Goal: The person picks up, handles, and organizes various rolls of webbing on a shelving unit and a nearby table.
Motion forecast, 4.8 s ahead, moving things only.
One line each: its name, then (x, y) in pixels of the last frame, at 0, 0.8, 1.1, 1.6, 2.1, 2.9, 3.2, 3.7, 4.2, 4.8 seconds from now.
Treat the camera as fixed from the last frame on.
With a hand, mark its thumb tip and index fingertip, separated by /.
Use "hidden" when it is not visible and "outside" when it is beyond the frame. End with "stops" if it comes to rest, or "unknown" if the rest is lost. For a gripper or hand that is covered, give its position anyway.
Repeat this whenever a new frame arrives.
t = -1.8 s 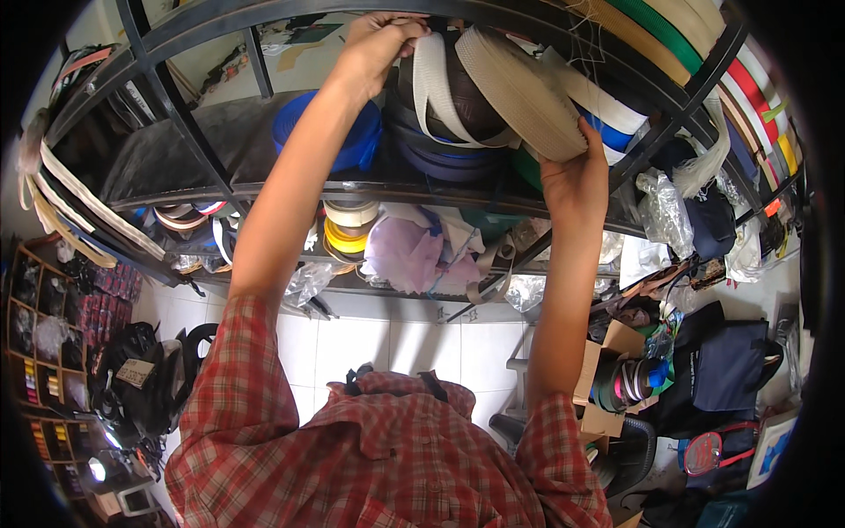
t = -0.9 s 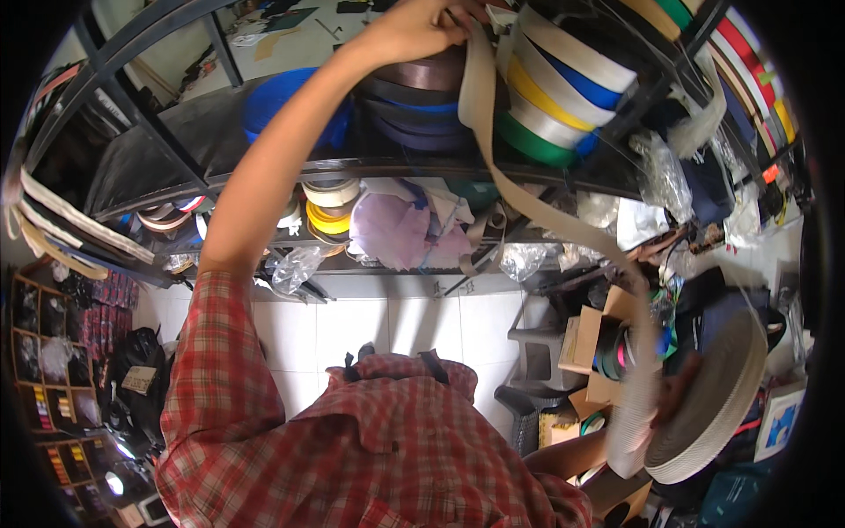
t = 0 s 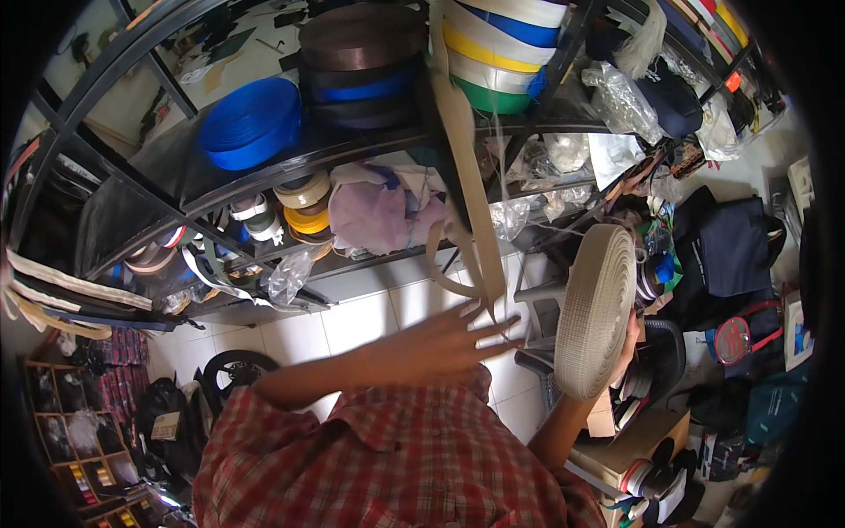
beige webbing roll: (594, 312) (501, 340) (465, 383) (497, 454) (453, 500) outside outside (394, 526) (464, 421) (558, 390)
left hand: (482, 371)/(522, 341) (406, 311)/(399, 282) (458, 387)/(456, 349) (337, 393)/(350, 389) (452, 493)/(449, 471) outside outside/(293, 525) (392, 524)/(377, 513) (380, 437)/(402, 418) (565, 380)/(559, 357)
right hand: (639, 317)/(616, 291) (550, 349)/(571, 311) (494, 392)/(480, 363) (519, 451)/(503, 435) (476, 506)/(459, 495) outside/(405, 507) outside/(425, 509) (432, 512)/(428, 489) (520, 414)/(516, 393) (574, 382)/(584, 356)

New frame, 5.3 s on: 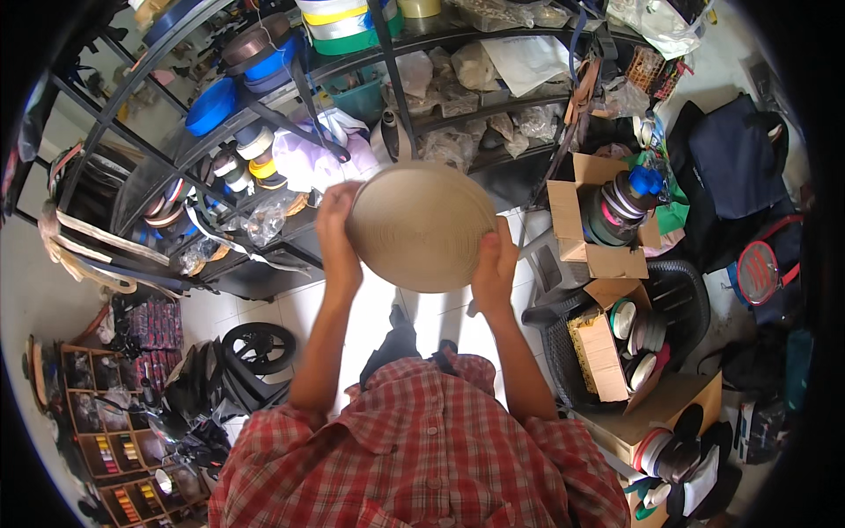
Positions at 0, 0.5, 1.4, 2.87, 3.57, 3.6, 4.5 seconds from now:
beige webbing roll: (422, 227) (364, 239) (247, 213) (256, 188) stops
left hand: (335, 194)/(347, 179) (343, 193)/(348, 199) (245, 207)/(243, 185) (233, 178)/(239, 175) (213, 188)/(231, 181) (214, 188)/(232, 181) (239, 169)/(242, 163)
right hand: (487, 230)/(481, 224) (403, 217)/(408, 208) (261, 213)/(266, 182) (277, 175)/(288, 163) (299, 164)/(303, 169) (297, 169)/(302, 170) (272, 172)/(287, 158)

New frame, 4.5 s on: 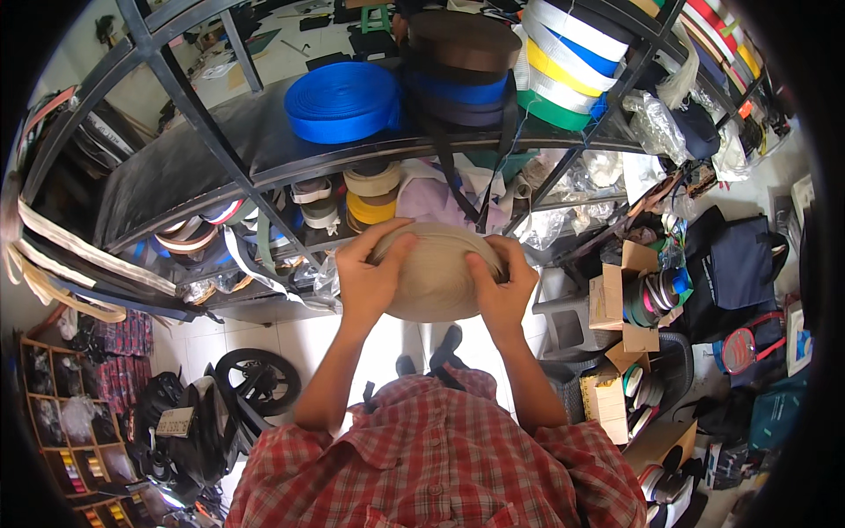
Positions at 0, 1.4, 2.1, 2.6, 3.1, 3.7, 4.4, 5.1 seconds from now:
beige webbing roll: (436, 272) (451, 253) (408, 149) (335, 81) (343, 85) (334, 92) (332, 93) (340, 82)
left hand: (415, 239)/(406, 225) (366, 253)/(386, 238) (368, 153)/(321, 125) (262, 81)/(281, 74) (278, 82)/(294, 84) (277, 93)/(294, 84) (272, 102)/(288, 88) (272, 98)/(282, 81)
right hand: (463, 258)/(484, 244) (515, 251)/(516, 221) (477, 147)/(467, 126) (383, 73)/(387, 64) (391, 95)/(401, 79) (363, 107)/(396, 78) (370, 115)/(394, 82) (367, 105)/(402, 70)

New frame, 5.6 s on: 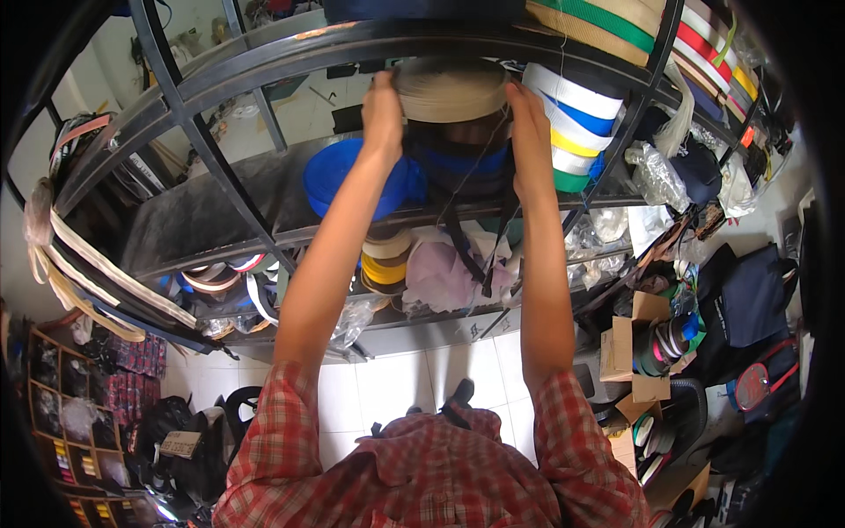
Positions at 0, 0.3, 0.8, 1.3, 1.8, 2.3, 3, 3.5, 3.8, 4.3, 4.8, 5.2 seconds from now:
beige webbing roll: (450, 90) (462, 93) (467, 95) (464, 109) stops
bright blue webbing roll: (357, 180) (357, 180) (357, 180) (364, 181) (341, 229) (344, 330) (377, 318) (449, 106) (474, 84) (477, 85) (488, 81) (488, 81)
left hand: (382, 73)/(394, 77) (404, 76)/(408, 77) (409, 83)/(416, 85) (335, 159)/(301, 155) (317, 235)/(282, 220) (308, 335)/(287, 304) (337, 304)/(319, 273) (366, 59)/(385, 54) (396, 53)/(408, 56) (400, 57)/(413, 56) (383, 197)/(388, 180) (463, 390)/(464, 389)
right hand: (504, 90)/(507, 82) (506, 108)/(515, 95) (520, 121)/(525, 104) (428, 238)/(433, 217) (383, 250)/(401, 233) (418, 319)/(438, 280) (435, 321)/(444, 283) (458, 130)/(519, 74) (489, 84)/(523, 62) (499, 86)/(529, 73) (480, 301)/(487, 273) (528, 415)/(532, 402)

